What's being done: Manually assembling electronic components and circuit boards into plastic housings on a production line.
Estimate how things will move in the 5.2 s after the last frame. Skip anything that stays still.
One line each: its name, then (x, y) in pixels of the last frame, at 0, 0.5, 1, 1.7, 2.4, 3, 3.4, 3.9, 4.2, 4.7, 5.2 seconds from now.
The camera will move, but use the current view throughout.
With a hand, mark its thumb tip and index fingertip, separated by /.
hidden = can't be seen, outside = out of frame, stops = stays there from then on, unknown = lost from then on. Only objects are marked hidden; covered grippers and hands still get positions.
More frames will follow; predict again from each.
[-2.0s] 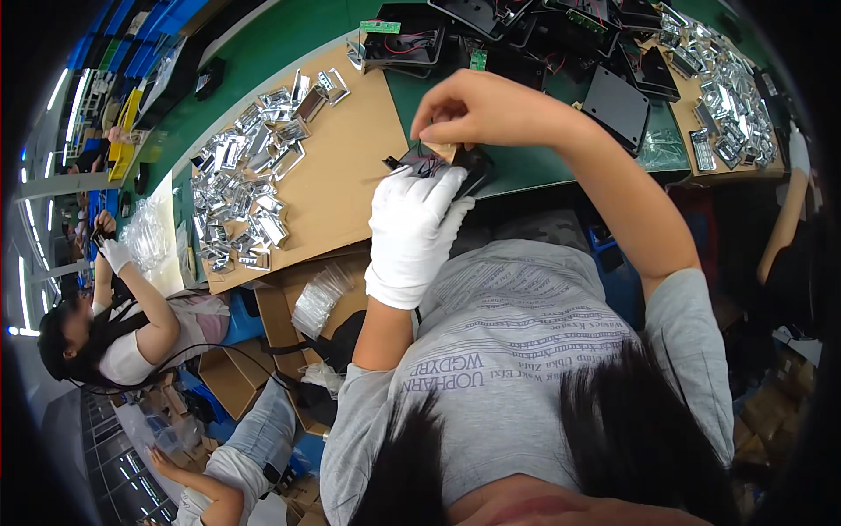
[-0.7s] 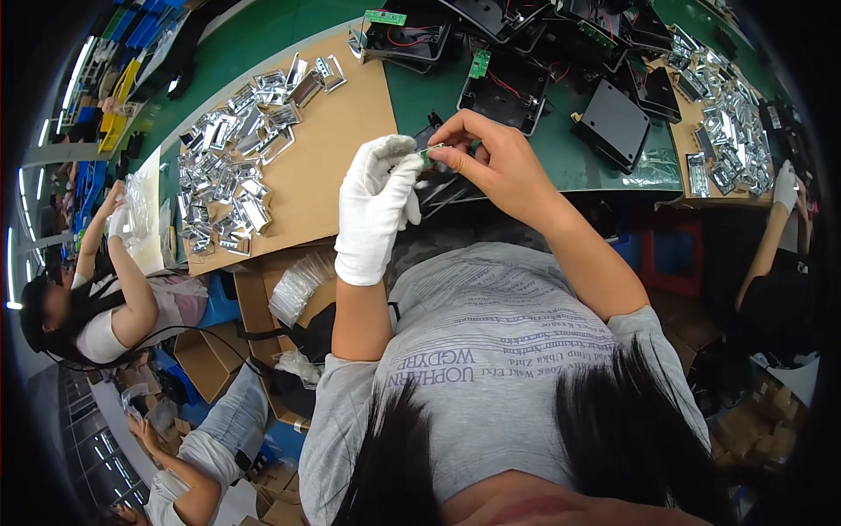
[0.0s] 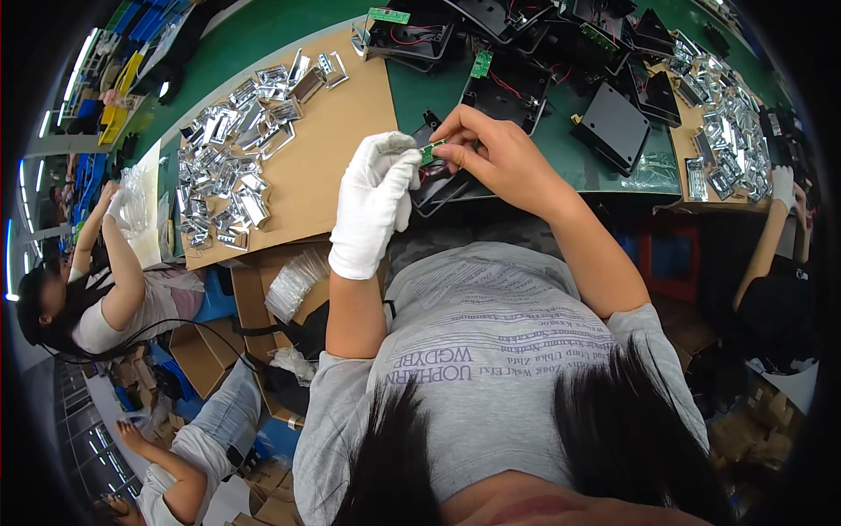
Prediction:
small green circuit board: (431, 153) (427, 132) (430, 140) (427, 134) (446, 153) (438, 163) (442, 158) (442, 161) (444, 159) (440, 158) (432, 150)
chrome reflector: (334, 70) (334, 70) (334, 70) (334, 70) (334, 70) (334, 70) (334, 70) (333, 67) (332, 65) (331, 62) (415, 118)
black housing with red wires: hidden hidden hidden hidden outside outside outside outside (396, 12) stops
left hand: (404, 164)/(404, 146) (427, 175)/(396, 150) (420, 178)/(392, 155) (432, 202)/(415, 191) (346, 145)/(339, 120) outside outside (364, 28)/(358, 17) (333, 66)/(308, 74) (340, 66)/(318, 55) (414, 135)/(421, 94)
right hand: (439, 155)/(440, 149) (438, 141)/(443, 131) (448, 143)/(445, 132) (438, 141)/(446, 133) (459, 163)/(460, 149) (457, 169)/(454, 155) (458, 168)/(456, 155) (461, 173)/(458, 159) (464, 170)/(461, 153) (462, 169)/(466, 151) (455, 151)/(470, 143)

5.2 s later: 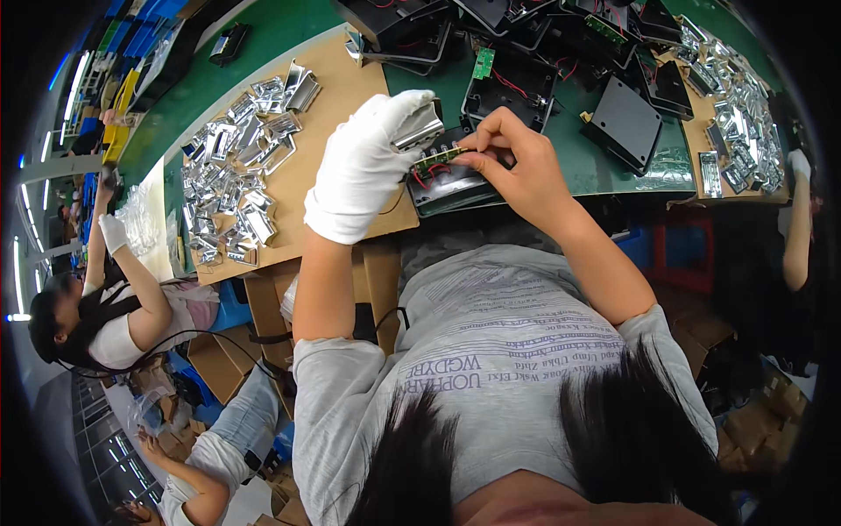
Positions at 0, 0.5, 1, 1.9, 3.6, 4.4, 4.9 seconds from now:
small green circuit board: (438, 158) (434, 162) (443, 154) (441, 151) (448, 148) stops
chrome reflector: (418, 126) (430, 132) (436, 136) (435, 138) (446, 135) stops
left hand: (418, 143)/(423, 99) (416, 148)/(419, 103) (423, 183)/(430, 124) (440, 164)/(433, 118) (444, 166)/(436, 119) (435, 157)/(436, 117) (429, 158)/(430, 129)
right hand: (462, 158)/(477, 148) (456, 157)/(478, 150) (461, 154)/(482, 147) (478, 152)/(487, 146) (488, 191)/(497, 189) stops

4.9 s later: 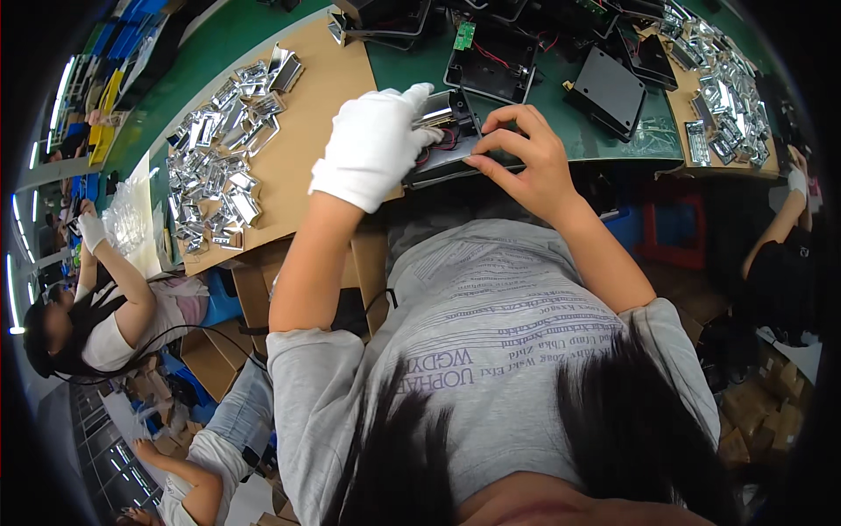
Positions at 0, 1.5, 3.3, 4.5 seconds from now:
black plastic housing: (443, 139) (438, 174) (209, 23) (209, 23)
chrome reflector: (435, 109) (445, 180) (227, 31) hidden
black plastic housing: hidden hidden (182, 66) (413, 135)
left hand: (412, 131)/(412, 103) (416, 201)/(416, 148) (185, 64)/(181, 78) (434, 192)/(423, 174)
right hand: (470, 157)/(481, 153) (450, 197)/(443, 153) unknown

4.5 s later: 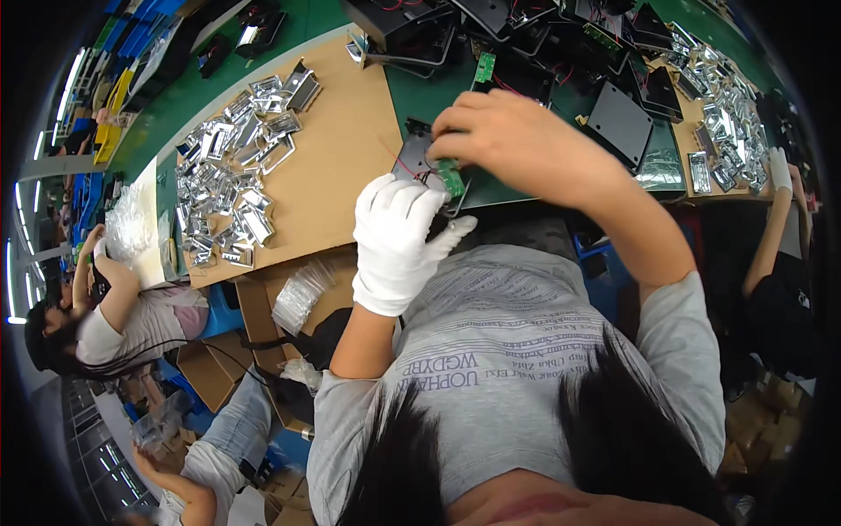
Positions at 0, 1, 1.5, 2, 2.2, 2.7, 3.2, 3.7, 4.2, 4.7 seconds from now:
black plastic housing: (431, 164) (454, 194) (454, 194) (454, 194) (449, 188) (454, 177) stops
small green circuit board: (449, 179) (451, 169) (447, 159) (458, 162) (457, 159) (452, 170) (459, 168) (459, 177) (445, 166) (445, 169)
chrome reflector: hidden hidden hidden hidden hidden hidden hidden (264, 156) (421, 140) (440, 146)
left hand: (449, 221)/(440, 204) (430, 195)/(425, 152) (377, 164)/(372, 146) (416, 169)/(405, 162) (457, 225)/(451, 215) (432, 238)/(416, 204) (437, 192)/(434, 169) (259, 165)/(251, 147) (408, 161)/(413, 132) (426, 172)/(435, 144)
right hand: (468, 145)/(450, 138) (473, 169)/(475, 165) (470, 170)/(472, 169) (478, 170)/(478, 169) (476, 166)/(477, 164) (476, 170)/(475, 164) (477, 167)/(476, 164) (477, 174)/(477, 166) (466, 172)/(470, 163) (463, 169)/(470, 163)

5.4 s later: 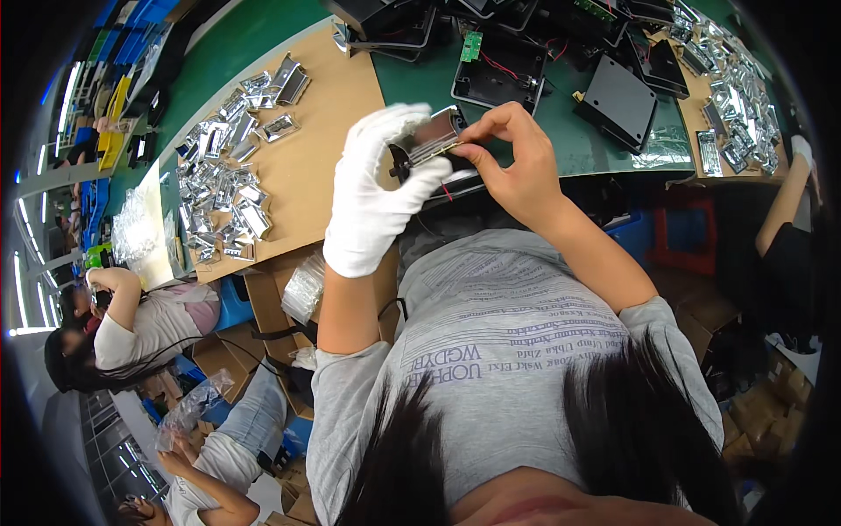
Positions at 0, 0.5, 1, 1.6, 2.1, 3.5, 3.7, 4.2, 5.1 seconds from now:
black plastic housing: (440, 162) (440, 162) (440, 162) (444, 153) (445, 152) (442, 166) (432, 177) (171, 114) (171, 114)
small green circuit board: (435, 153) (428, 146) (438, 132) (438, 130) (440, 129) (444, 141) (433, 154) hidden hidden
chrome reflector: (431, 134) (423, 132) (429, 117) (427, 119) (430, 117) (434, 130) (416, 140) (215, 11) (215, 11)
black plastic housing: hidden hidden hidden hidden hidden hidden hidden (195, 55) (270, 90)
left hand: (431, 160)/(418, 114) (424, 158)/(422, 114) (426, 145)/(427, 100) (440, 147)/(428, 99) (440, 146)/(425, 99) (427, 139)/(423, 122) (419, 149)/(422, 129) (239, 33)/(242, 30) (260, 140)/(264, 115)
right hand: (454, 147)/(466, 136) (463, 150)/(472, 140) (471, 156)/(483, 144) (483, 184)/(485, 175) (483, 184)/(486, 174) (483, 191)/(485, 176) (485, 206)/(489, 180) (477, 192)/(468, 185) (478, 183)/(467, 177)

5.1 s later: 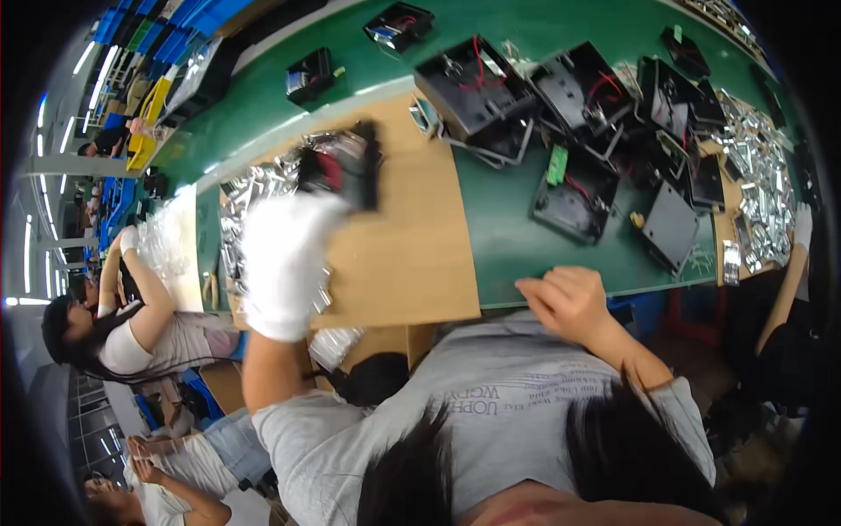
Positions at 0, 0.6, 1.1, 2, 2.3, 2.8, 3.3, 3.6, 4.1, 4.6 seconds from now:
black plastic housing: (342, 168) (487, 275) (496, 295) (496, 295) (502, 281) (505, 269) (516, 296) stops
small green circuit board: hidden (497, 248) (480, 260) (494, 266) (498, 254) (503, 248) (511, 267) (511, 260) (507, 263) (504, 266)
chrome reflector: (342, 207) (342, 207) (342, 207) (342, 207) (342, 207) (342, 207) (342, 207) (342, 207) (342, 207) (363, 220)
left hand: (331, 227)/(339, 202) (484, 316)/(476, 304) (431, 341)/(425, 331) (487, 281)/(470, 270) (514, 304)/(491, 293) (513, 300)/(502, 287) (479, 287)/(464, 247) (492, 291)/(498, 263) (350, 204)/(329, 197) (378, 233)/(362, 220)
right hand: (532, 289)/(525, 285) (525, 246)/(527, 236) (512, 263)/(508, 262) (515, 259)/(513, 257) (515, 261)/(515, 258) (520, 257)/(518, 253) (525, 268)/(525, 263) (521, 264)/(522, 264) (522, 269)/(525, 261) (522, 273)/(526, 266)

